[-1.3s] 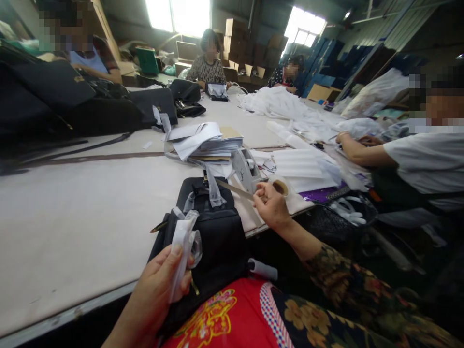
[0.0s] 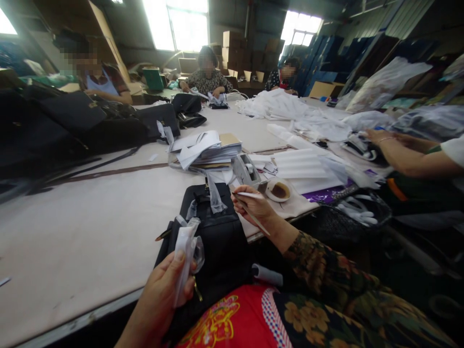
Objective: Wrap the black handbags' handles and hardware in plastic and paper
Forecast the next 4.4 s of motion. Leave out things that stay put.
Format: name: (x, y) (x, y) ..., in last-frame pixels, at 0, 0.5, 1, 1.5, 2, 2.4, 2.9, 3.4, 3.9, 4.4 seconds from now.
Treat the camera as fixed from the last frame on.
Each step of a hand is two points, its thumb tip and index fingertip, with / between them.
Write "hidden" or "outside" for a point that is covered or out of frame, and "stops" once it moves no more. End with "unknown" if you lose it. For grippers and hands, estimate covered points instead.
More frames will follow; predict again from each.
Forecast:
small white paper strip: (252, 205) (225, 245) (220, 317) (204, 258) (211, 276) (208, 290) (203, 262) (200, 253) (201, 257) (195, 255)
left hand: (187, 251)/(194, 265) (187, 251)/(192, 263) (187, 252)/(192, 263) (189, 254)/(194, 266) (192, 263)/(174, 239) (188, 267)/(173, 245) (181, 262)/(181, 265) (182, 260)/(190, 260) (182, 260)/(188, 261) (180, 257)/(186, 267)
right hand: (235, 197)/(236, 194) (217, 244)/(212, 221) (231, 318)/(225, 324) (206, 259)/(209, 266) (196, 267)/(190, 267) (180, 263)/(181, 265) (195, 285)/(190, 256) (201, 259)/(195, 256) (200, 259)/(190, 259) (200, 265)/(192, 249)

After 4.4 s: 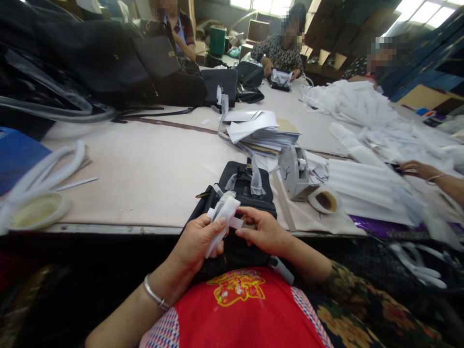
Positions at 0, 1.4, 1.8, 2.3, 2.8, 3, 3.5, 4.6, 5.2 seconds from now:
folded handbag strap wrapped in white: (223, 217) (224, 217) (223, 217) (230, 220) (224, 235) (227, 235) (229, 234) (231, 234) (235, 230)
small white paper strip: (233, 221) (214, 214) (211, 213) (217, 216) (225, 238) (228, 240) (229, 234) (229, 234) (235, 228)
left hand: (226, 217)/(225, 228) (227, 220)/(227, 227) (226, 218)/(225, 232) (233, 223)/(229, 237) (239, 240)/(239, 240) (245, 247)/(237, 240) (244, 236)/(242, 240) (240, 239)/(233, 251) (237, 228)/(235, 238)
right hand: (237, 232)/(231, 215) (240, 227)/(231, 221) (238, 230)/(231, 221) (247, 233)/(242, 236) (232, 237)/(232, 237) (232, 238)/(231, 238) (232, 229)/(227, 231) (239, 246)/(243, 245) (271, 220)/(266, 212)

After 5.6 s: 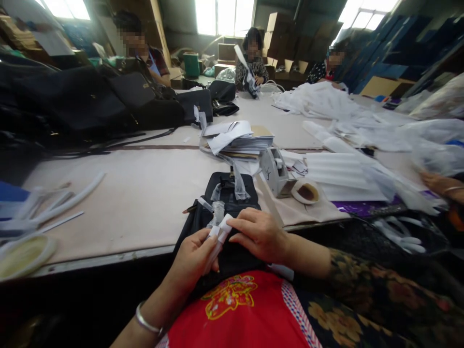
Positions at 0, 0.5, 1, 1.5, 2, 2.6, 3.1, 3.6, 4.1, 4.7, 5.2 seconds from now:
folded handbag strap wrapped in white: (219, 235) (209, 235) (202, 238) (206, 235) (207, 238) (208, 239) (212, 239) (210, 238) (212, 232) stops
small white paper strip: (219, 233) (207, 232) (201, 232) (203, 233) (205, 234) (207, 234) (211, 235) (209, 234) (211, 229) stops
left hand: (220, 233)/(222, 241) (210, 233)/(217, 241) (203, 231)/(209, 238) (205, 233)/(214, 235) (203, 234)/(218, 239) (206, 230)/(217, 238) (212, 234)/(221, 244) (213, 231)/(218, 239) (216, 227)/(213, 227) (215, 227)/(208, 225) (216, 229)/(214, 226)
right hand: (232, 239)/(227, 228) (217, 238)/(207, 232) (213, 238)/(201, 234) (202, 230)/(210, 235) (204, 234)/(208, 233) (208, 234)/(209, 230) (212, 234)/(215, 233) (210, 237)/(213, 234) (296, 163)/(293, 164) (294, 178)/(294, 182) (285, 197)/(287, 203)

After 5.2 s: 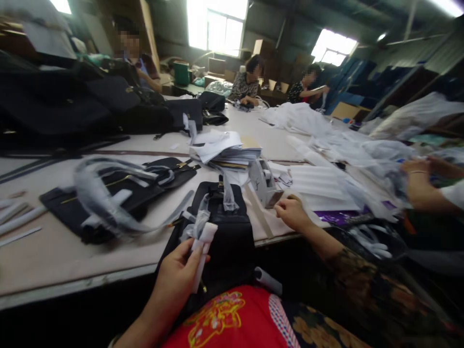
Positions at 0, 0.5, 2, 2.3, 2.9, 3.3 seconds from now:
left hand: (205, 244)/(202, 240) (197, 252)/(194, 242) (201, 249)/(197, 242) (203, 250)/(198, 242) (203, 244)/(197, 242) (200, 245)/(197, 246)
right hand: (273, 207)/(275, 213) (201, 247)/(204, 258) (204, 249)/(208, 252) (207, 249)/(212, 249) (205, 246)/(215, 249) (204, 246)/(210, 251)

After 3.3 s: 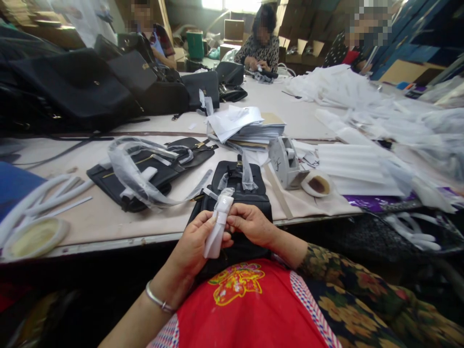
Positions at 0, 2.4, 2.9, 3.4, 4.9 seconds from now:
black handbag: (234, 208) (234, 208) (234, 208) (234, 208) (246, 230)
folded handbag strap wrapped in white: (219, 222) (224, 209) (224, 209) (223, 211) (219, 214)
small white paper strip: (220, 217) (217, 211) (217, 211) (218, 211) (213, 211)
white foam sheet: hidden (380, 154) (341, 170) (298, 187) (279, 202)
left hand: (222, 218)/(218, 219) (241, 208)/(241, 198) unknown
right hand: (225, 219)/(230, 225) (309, 190)/(310, 194) unknown

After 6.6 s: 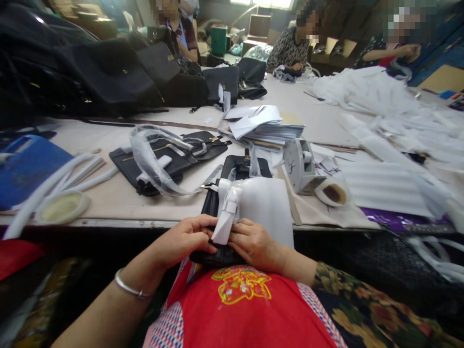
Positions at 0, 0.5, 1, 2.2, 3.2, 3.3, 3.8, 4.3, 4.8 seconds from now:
white foam sheet: (262, 211) (263, 213) (253, 220) (254, 215) (272, 215) stops
black handbag strap in clear plastic sleeve: (254, 165) (254, 165) (254, 165) (254, 165) (255, 165) (256, 163) (293, 130) outside (257, 119)
left hand: (215, 244)/(228, 228) (222, 237)/(216, 244) (210, 248)/(200, 256) (209, 248)/(226, 241) (271, 146)/(267, 152) (275, 148)/(269, 153) (271, 184)/(269, 188) (259, 131)/(255, 142) (264, 93)/(269, 99)
right hand: (230, 244)/(224, 242) (230, 264)/(219, 247) (253, 230)/(248, 213) (247, 254)/(232, 237) (306, 206)/(297, 206) (303, 195)/(294, 196) (350, 52)/(326, 56) outside (293, 90)/(283, 67)

